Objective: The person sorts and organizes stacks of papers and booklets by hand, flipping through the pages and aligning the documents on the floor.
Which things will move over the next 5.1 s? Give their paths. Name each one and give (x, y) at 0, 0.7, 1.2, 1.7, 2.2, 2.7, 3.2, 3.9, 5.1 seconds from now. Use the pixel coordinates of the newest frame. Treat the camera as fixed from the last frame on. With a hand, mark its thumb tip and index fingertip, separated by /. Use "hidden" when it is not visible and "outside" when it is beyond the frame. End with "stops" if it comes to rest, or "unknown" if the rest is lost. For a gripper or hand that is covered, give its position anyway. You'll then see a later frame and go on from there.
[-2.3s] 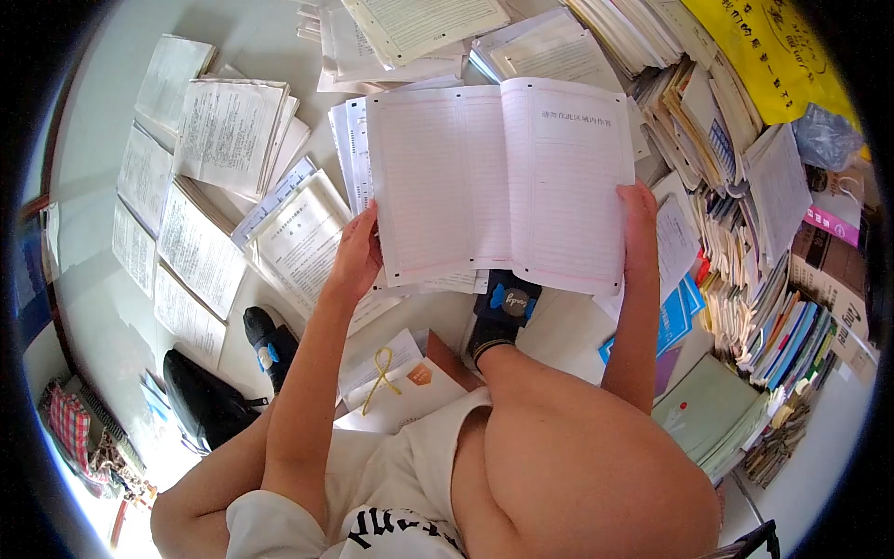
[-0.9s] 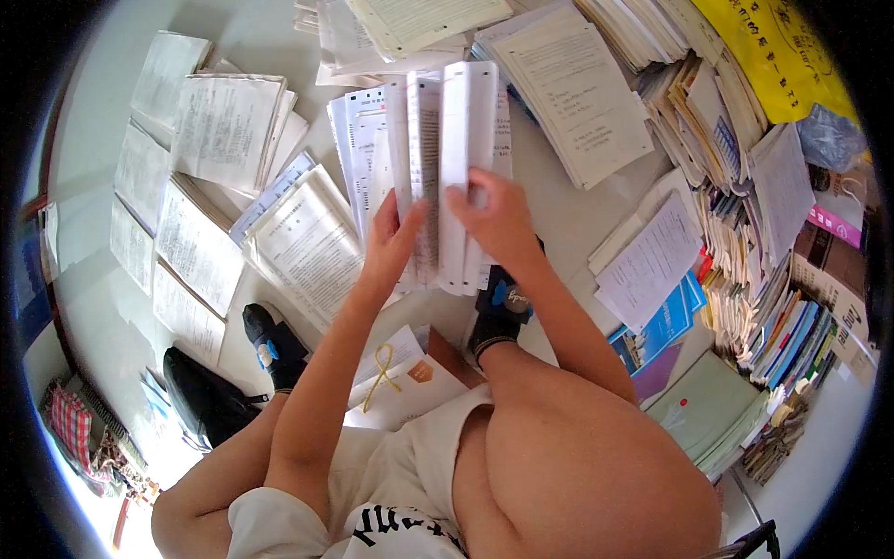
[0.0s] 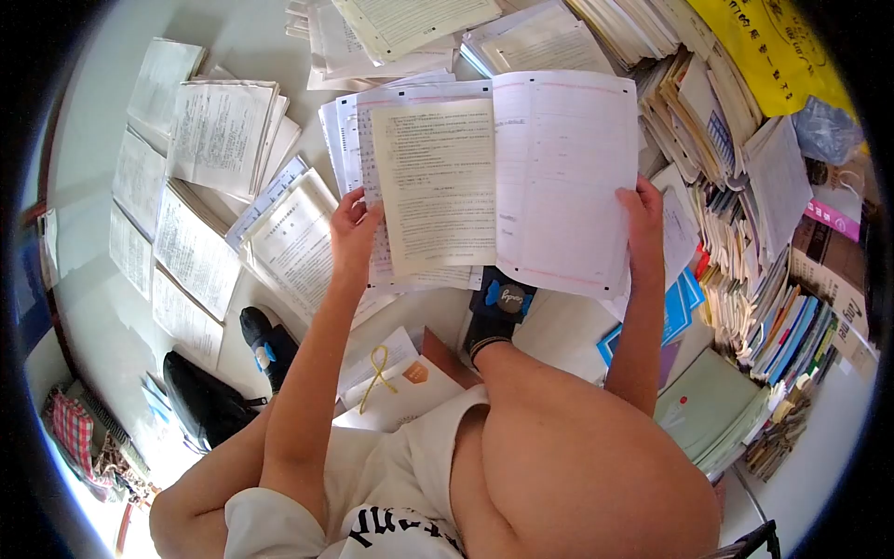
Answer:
white answer sheet with pink markings: (559, 182) (418, 169) (467, 149) (452, 189) (495, 165) (415, 189) (419, 175) (439, 153) (399, 191)
stack of white exam papers: (426, 189) (330, 140) (402, 168) (356, 155) (393, 185) (349, 156) (344, 144) (440, 177) hidden
left hand: (379, 206)/(373, 190) (371, 200)/(349, 188) (431, 234)/(431, 202) (356, 192)/(335, 182) (332, 179)/(327, 178) (364, 181)/(344, 176) (379, 212)/(369, 174) (395, 183)/(386, 140) (383, 216)/(369, 210)
right hand: (617, 192)/(610, 175) (495, 197)/(511, 173) (485, 186)/(497, 175) (516, 197)/(522, 189) (539, 201)/(542, 181) (470, 192)/(490, 167) (457, 174)/(480, 150) (483, 176)/(485, 147) (462, 197)/(473, 178)

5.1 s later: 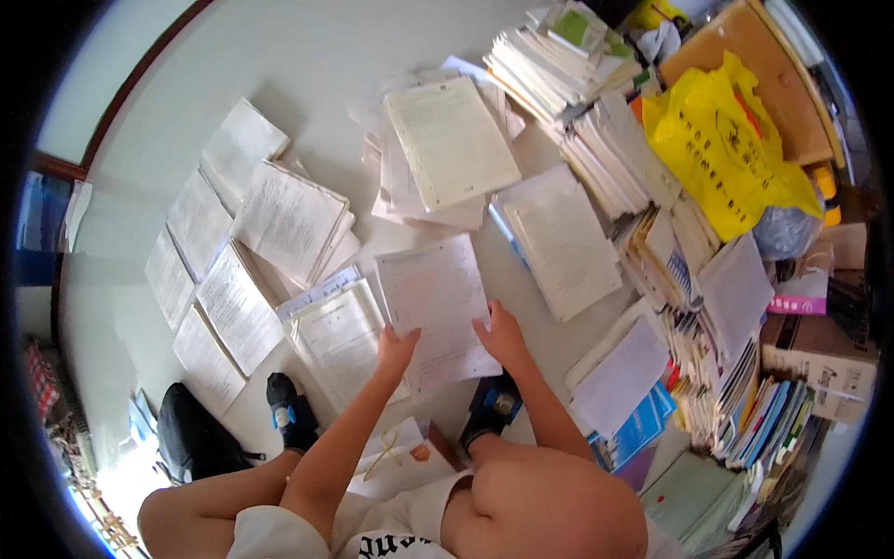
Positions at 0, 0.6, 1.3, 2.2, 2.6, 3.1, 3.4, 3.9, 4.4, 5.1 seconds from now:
cream lined answer sheet: (451, 141) (451, 141) (451, 141) (454, 136) (460, 132) (452, 136) (428, 150) (351, 323) (328, 282) (356, 312)
left hand: (415, 328)/(404, 321) (412, 330)/(405, 320) (413, 347)/(403, 337) (426, 306)/(422, 298) (416, 199)/(406, 186) (441, 157)/(434, 163) (395, 189)/(394, 173) (302, 396)/(308, 366) (235, 390)/(244, 355) (269, 388)/(278, 358)
right hand: (476, 322)/(486, 309) (432, 211)/(432, 164) (448, 202)/(442, 175) (437, 176)/(439, 158) (455, 179)/(451, 167) (439, 193)/(446, 173) (503, 185)/(522, 165) (353, 321)/(358, 284) (250, 334)/(233, 256) (210, 275)/(191, 281)

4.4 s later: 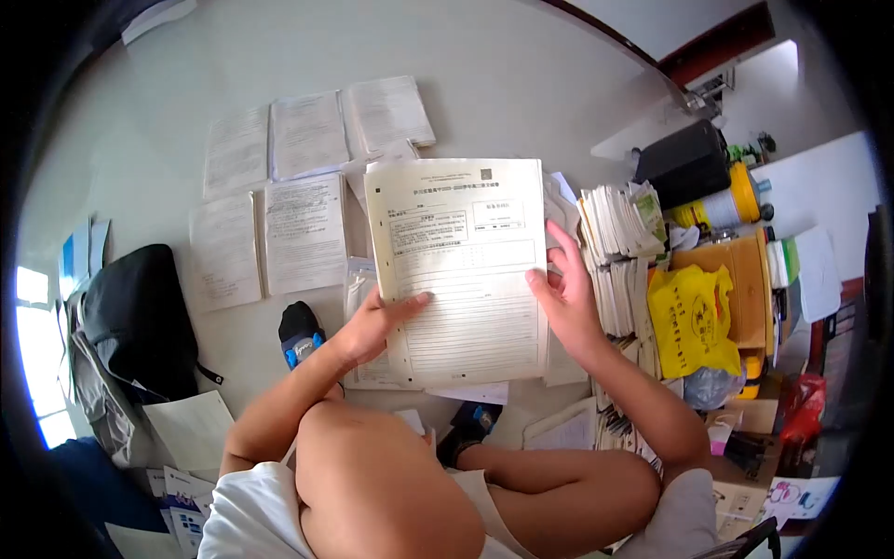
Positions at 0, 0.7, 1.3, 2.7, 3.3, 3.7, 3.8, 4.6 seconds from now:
cream lined answer sheet: (460, 270) (443, 281) (453, 283) (413, 271) (405, 249) (406, 249) (406, 250) (433, 212)
white printed text sheet: hidden hidden hidden (373, 234) (364, 220) (372, 220) (372, 221) (367, 254)
left hand: (428, 298)/(430, 278) (418, 315)/(424, 298) (424, 313)/(434, 301) (384, 278)/(385, 263) (394, 274)/(388, 248) (402, 283)/(392, 252) (401, 287)/(390, 260) (352, 259)/(358, 252)
right hand: (531, 272)/(546, 227) (477, 211)/(449, 198) (463, 217)/(449, 207) (402, 246)/(393, 245) (391, 259)/(394, 256) (395, 261)/(399, 256) (395, 263)/(400, 257) (516, 199)/(493, 191)

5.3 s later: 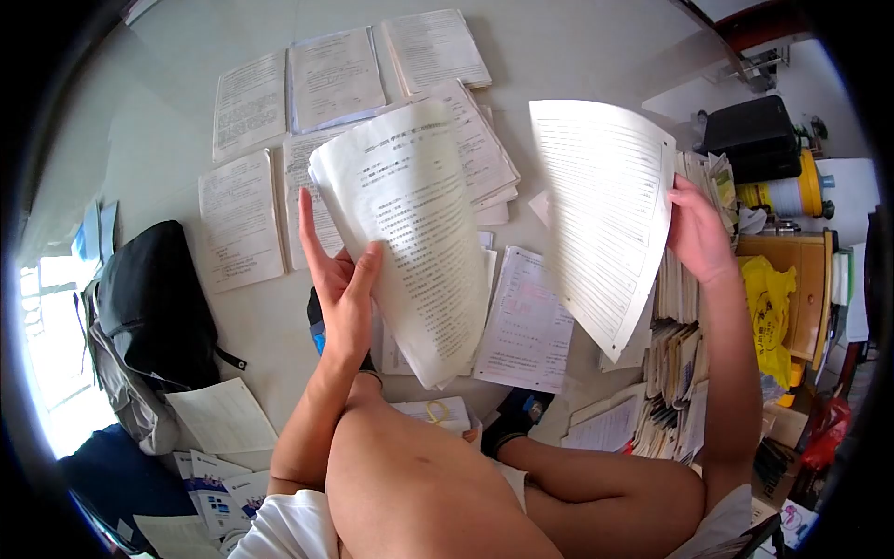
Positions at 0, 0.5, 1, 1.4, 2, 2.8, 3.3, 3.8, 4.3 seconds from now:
cream lined answer sheet: (603, 217) (622, 326) (565, 318) stops
white printed text sheet: (412, 238) (418, 246) (446, 268) (476, 267) (466, 275) (466, 277) (463, 282) (458, 285) (448, 291)
left hand: (373, 248)/(307, 198) (389, 249)/(385, 231) (408, 264)/(412, 239) (419, 267)/(417, 241) (408, 266)/(403, 236) (393, 258)/(399, 234) (395, 261)/(400, 235) (406, 273)/(376, 226) (397, 276)/(378, 232)
right hand: (671, 186)/(642, 168) (653, 294)/(658, 295) (519, 278)/(518, 284) (539, 261)/(544, 237) (534, 265)/(547, 223) (543, 255)/(535, 264) (538, 258)/(530, 265) (523, 264)/(517, 270) (507, 274)/(500, 280)

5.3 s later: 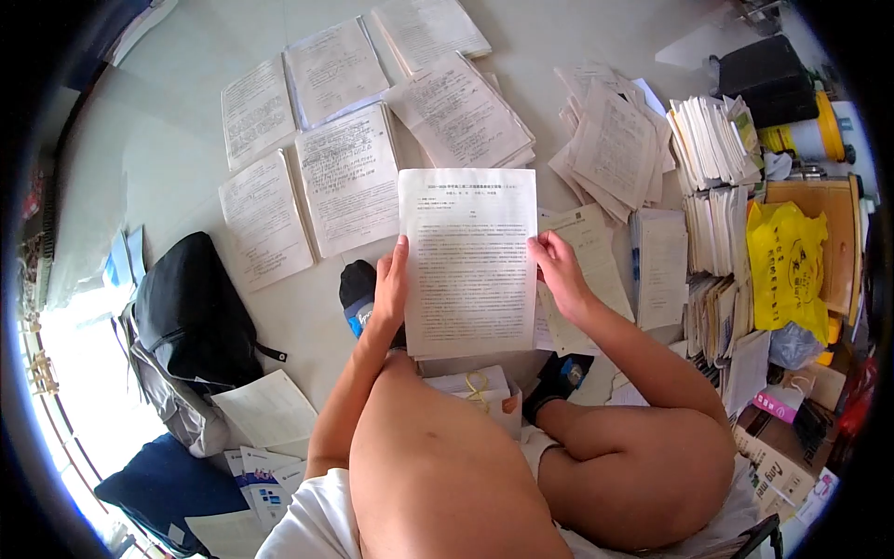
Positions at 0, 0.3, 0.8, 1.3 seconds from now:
white printed text sheet: (469, 263) (461, 263) (503, 247) (583, 273)
bluish-white handwritten sheet: hidden hidden (424, 263) (453, 263)
left hand: (402, 240)/(418, 252) (411, 244)/(427, 260) (424, 258)/(428, 251) (421, 261)/(411, 239)
right hand: (530, 241)/(529, 251) (516, 243)/(522, 250) (559, 230)/(560, 235) (626, 260)/(630, 260)

